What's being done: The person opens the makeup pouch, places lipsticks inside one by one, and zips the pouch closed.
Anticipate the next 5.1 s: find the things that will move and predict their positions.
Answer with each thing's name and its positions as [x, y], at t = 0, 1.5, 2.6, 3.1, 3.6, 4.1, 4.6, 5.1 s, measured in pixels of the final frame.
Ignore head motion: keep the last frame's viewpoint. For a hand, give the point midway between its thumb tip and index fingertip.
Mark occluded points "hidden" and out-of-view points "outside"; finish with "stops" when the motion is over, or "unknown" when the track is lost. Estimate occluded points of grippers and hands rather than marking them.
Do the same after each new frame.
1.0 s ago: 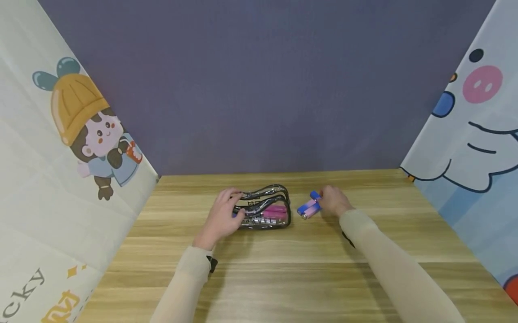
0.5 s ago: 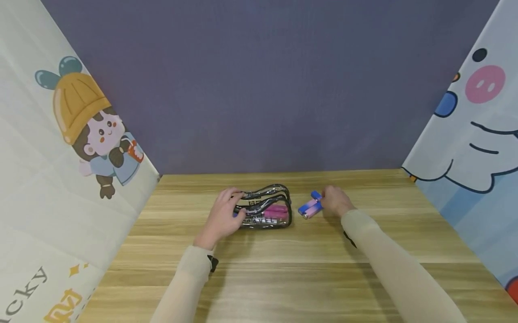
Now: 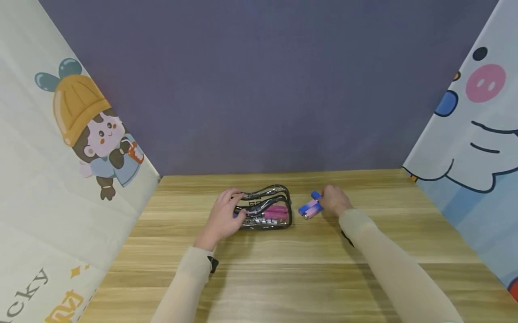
blue and pink lipstick: [319, 197] [327, 202] [324, 195] [322, 194] [318, 192] [311, 191] [306, 190] [301, 187]
right hand: [325, 202] [336, 207] [325, 197] [325, 196] [321, 194] [314, 193] [308, 192] [303, 189]

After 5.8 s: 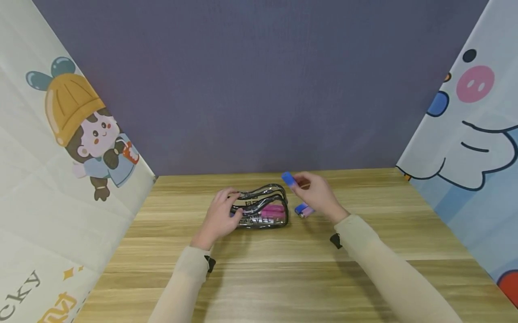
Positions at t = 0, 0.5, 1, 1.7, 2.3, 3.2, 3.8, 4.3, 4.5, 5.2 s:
blue and pink lipstick: [292, 183] [288, 182] [284, 184] [277, 186] [272, 189] [265, 193] [263, 194] [259, 197] [254, 201] [253, 200]
right hand: [293, 184] [289, 184] [285, 186] [279, 189] [272, 191] [267, 196] [264, 197] [261, 199] [260, 199] [269, 192]

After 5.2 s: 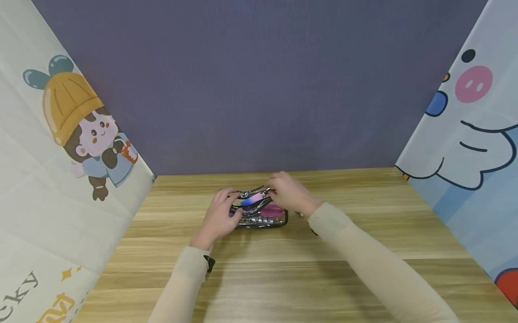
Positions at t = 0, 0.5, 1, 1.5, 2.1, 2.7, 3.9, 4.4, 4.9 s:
right hand: [269, 192] [284, 188] [297, 190] [303, 198] [310, 207] [310, 211] [310, 221] [308, 218] [306, 216]

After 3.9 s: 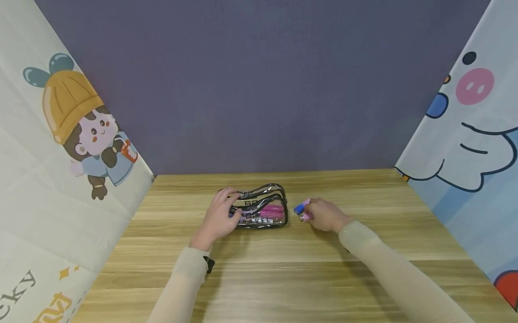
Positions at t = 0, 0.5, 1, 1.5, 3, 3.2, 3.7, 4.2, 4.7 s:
blue and pink lipstick: [306, 216] [306, 215] [306, 213] [305, 209] [296, 195] [295, 193] [291, 190] [285, 187] [278, 185]
right hand: [310, 221] [308, 219] [306, 216] [304, 213] [294, 197] [293, 194] [289, 191] [284, 188] [277, 185]

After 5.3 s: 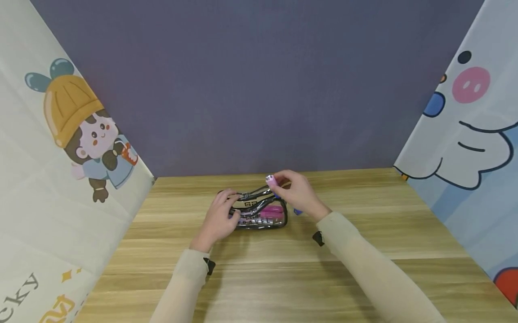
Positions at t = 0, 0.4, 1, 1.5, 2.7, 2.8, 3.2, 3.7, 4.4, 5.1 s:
blue and pink lipstick: [273, 183] [271, 184] [268, 185] [264, 187] [265, 208] [271, 206] stops
right hand: [273, 184] [272, 185] [269, 185] [264, 189] [258, 195] [259, 195] [261, 194] [270, 192] [287, 188] [296, 195]

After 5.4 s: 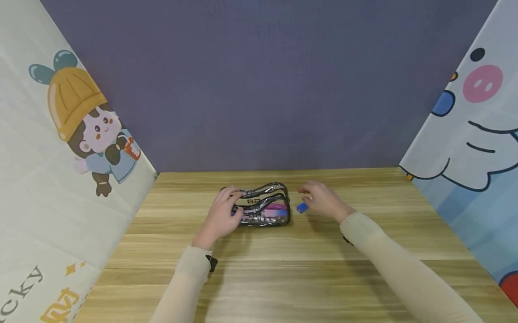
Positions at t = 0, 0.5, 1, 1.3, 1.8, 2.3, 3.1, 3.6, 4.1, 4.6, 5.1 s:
blue and pink lipstick: [303, 206] [303, 206] [303, 206] [306, 208] [336, 175] [352, 150] [352, 149] [357, 141] [365, 130] [375, 118] [376, 111]
left hand: [243, 202] [244, 202] [243, 202] [243, 201] [250, 194] [254, 187] stops
right hand: [302, 196] [306, 201] [308, 205] [309, 207] [312, 199] [313, 192] [309, 193] [309, 188] [309, 184] [307, 180] [304, 173]

